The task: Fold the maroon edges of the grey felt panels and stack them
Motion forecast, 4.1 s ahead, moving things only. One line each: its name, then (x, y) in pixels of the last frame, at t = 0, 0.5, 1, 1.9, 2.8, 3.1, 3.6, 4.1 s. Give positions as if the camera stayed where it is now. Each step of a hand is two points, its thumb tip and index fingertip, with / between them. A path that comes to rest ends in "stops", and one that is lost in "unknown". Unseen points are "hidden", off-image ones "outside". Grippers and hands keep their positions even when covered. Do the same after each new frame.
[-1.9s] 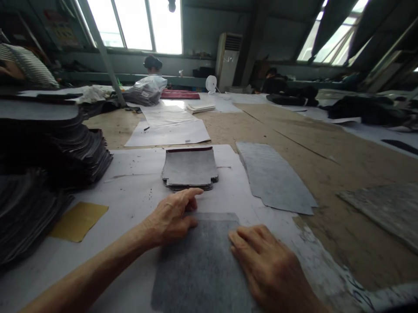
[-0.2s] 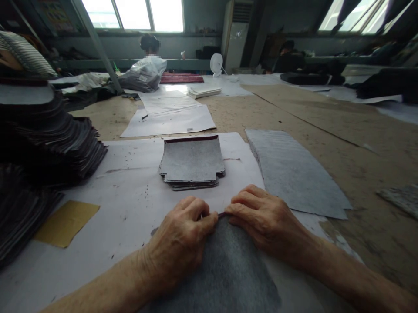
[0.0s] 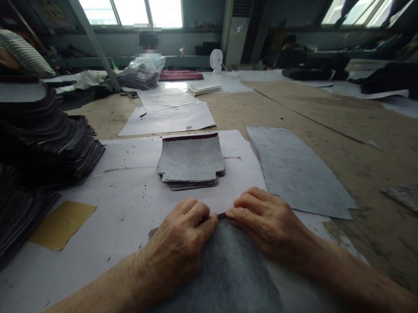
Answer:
grey felt panel with maroon edge: (221, 272) (220, 269) (220, 267) (204, 281) (191, 279) (187, 281) (187, 275) (186, 277)
left hand: (206, 224)/(224, 222) (204, 226)/(221, 222) (202, 226)/(221, 223) (189, 223)/(207, 219) (164, 233)/(183, 231) (149, 236)/(169, 235) (148, 240)/(166, 238) (138, 255)/(160, 242)
right hand: (237, 214)/(227, 218) (244, 215)/(233, 215) (246, 215)/(233, 211) (229, 228)/(213, 220) (196, 238)/(186, 230) (195, 238)/(179, 223) (178, 239)/(171, 242) (185, 235)/(161, 225)

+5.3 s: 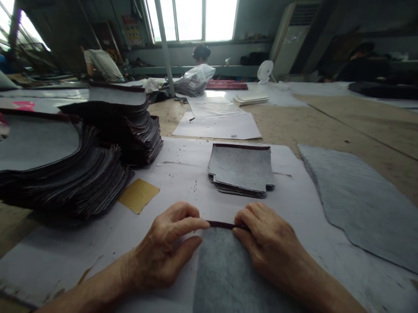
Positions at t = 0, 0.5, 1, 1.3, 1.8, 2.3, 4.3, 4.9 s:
grey felt panel with maroon edge: (238, 278) (214, 244) (242, 242) (246, 181) (240, 171) (242, 167) stops
grey felt panel with maroon edge: (362, 200) (362, 200) (362, 200) (362, 200) (362, 200) (362, 200) (268, 272) (246, 283)
right hand: (241, 227)/(240, 230) (231, 231)/(234, 240) (286, 232)/(296, 251) (278, 149)/(275, 156) (264, 148)/(269, 149) (337, 193)/(335, 191) (278, 282)/(274, 297) (290, 247)/(281, 236)

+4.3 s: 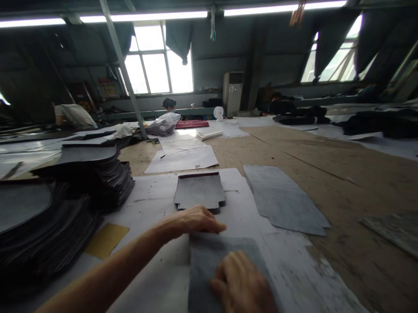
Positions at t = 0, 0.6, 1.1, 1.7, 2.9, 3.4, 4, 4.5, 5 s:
grey felt panel with maroon edge: (225, 276) (208, 289) (207, 281) (205, 279) (206, 277) (210, 273) (219, 277) (225, 274) (225, 274)
left hand: (227, 226)/(220, 236) (198, 249)/(211, 244) (200, 250)/(210, 249) (201, 251)/(212, 251) (199, 249)/(210, 250) (197, 247)/(212, 246) (219, 241)/(228, 239) (227, 245)/(237, 245) (233, 252)/(236, 247)
right hand: (219, 274)/(215, 286) (233, 246)/(225, 239) (236, 251)/(226, 249) (267, 241)/(253, 235) (246, 226)/(245, 226) (248, 261)/(235, 250) (256, 264)/(235, 251) (253, 262)/(235, 250) (254, 255)/(240, 245)

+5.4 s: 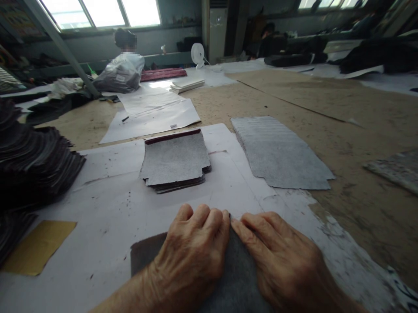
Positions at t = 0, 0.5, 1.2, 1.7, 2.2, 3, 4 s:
grey felt panel with maroon edge: (212, 283) (212, 289) (199, 293) (198, 295) (188, 297) (178, 296) (178, 293)
left hand: (221, 233)/(229, 220) (210, 226)/(226, 200) (179, 237)/(198, 227) (183, 241)/(197, 230) (146, 245)/(166, 238) (124, 253)/(145, 247) outside/(135, 285)
right hand: (260, 235)/(234, 223) (251, 233)/(226, 221) (236, 249)/(209, 230) (229, 215)/(211, 216) (210, 238)/(186, 227) (174, 249)/(157, 239) (180, 246)/(133, 251)

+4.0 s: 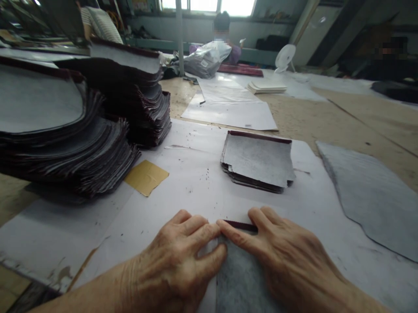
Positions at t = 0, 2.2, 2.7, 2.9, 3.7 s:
grey felt panel with maroon edge: (251, 280) (185, 266) (259, 157) (256, 158) (253, 160)
right hand: (263, 243)/(221, 223) (250, 210)/(256, 232) (291, 136)/(290, 139) (285, 136)/(284, 138) (305, 144)/(306, 147)

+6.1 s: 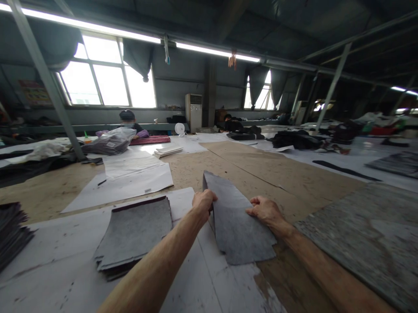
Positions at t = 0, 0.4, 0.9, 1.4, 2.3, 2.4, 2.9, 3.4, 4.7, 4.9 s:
grey felt panel with maroon edge: (237, 219) (245, 244) (250, 249) (240, 249) (234, 236) (235, 237) (250, 240) (368, 238) outside outside
stack of flat grey felt panels: (237, 219) (245, 244) (250, 249) (233, 240) stops
left hand: (214, 189)/(211, 192) (214, 202)/(213, 208) (218, 220)/(215, 228) (201, 216)/(199, 214) (193, 269)/(201, 258) (195, 268)/(203, 257) (213, 271)/(219, 255) (207, 260)/(210, 242) outside outside
right hand: (246, 202)/(249, 203) (253, 211)/(253, 210) (262, 225)/(257, 215) (260, 222)/(259, 211) (237, 254)/(239, 270) (237, 253)/(240, 268) (246, 228)/(250, 242) (348, 237)/(338, 244) outside outside

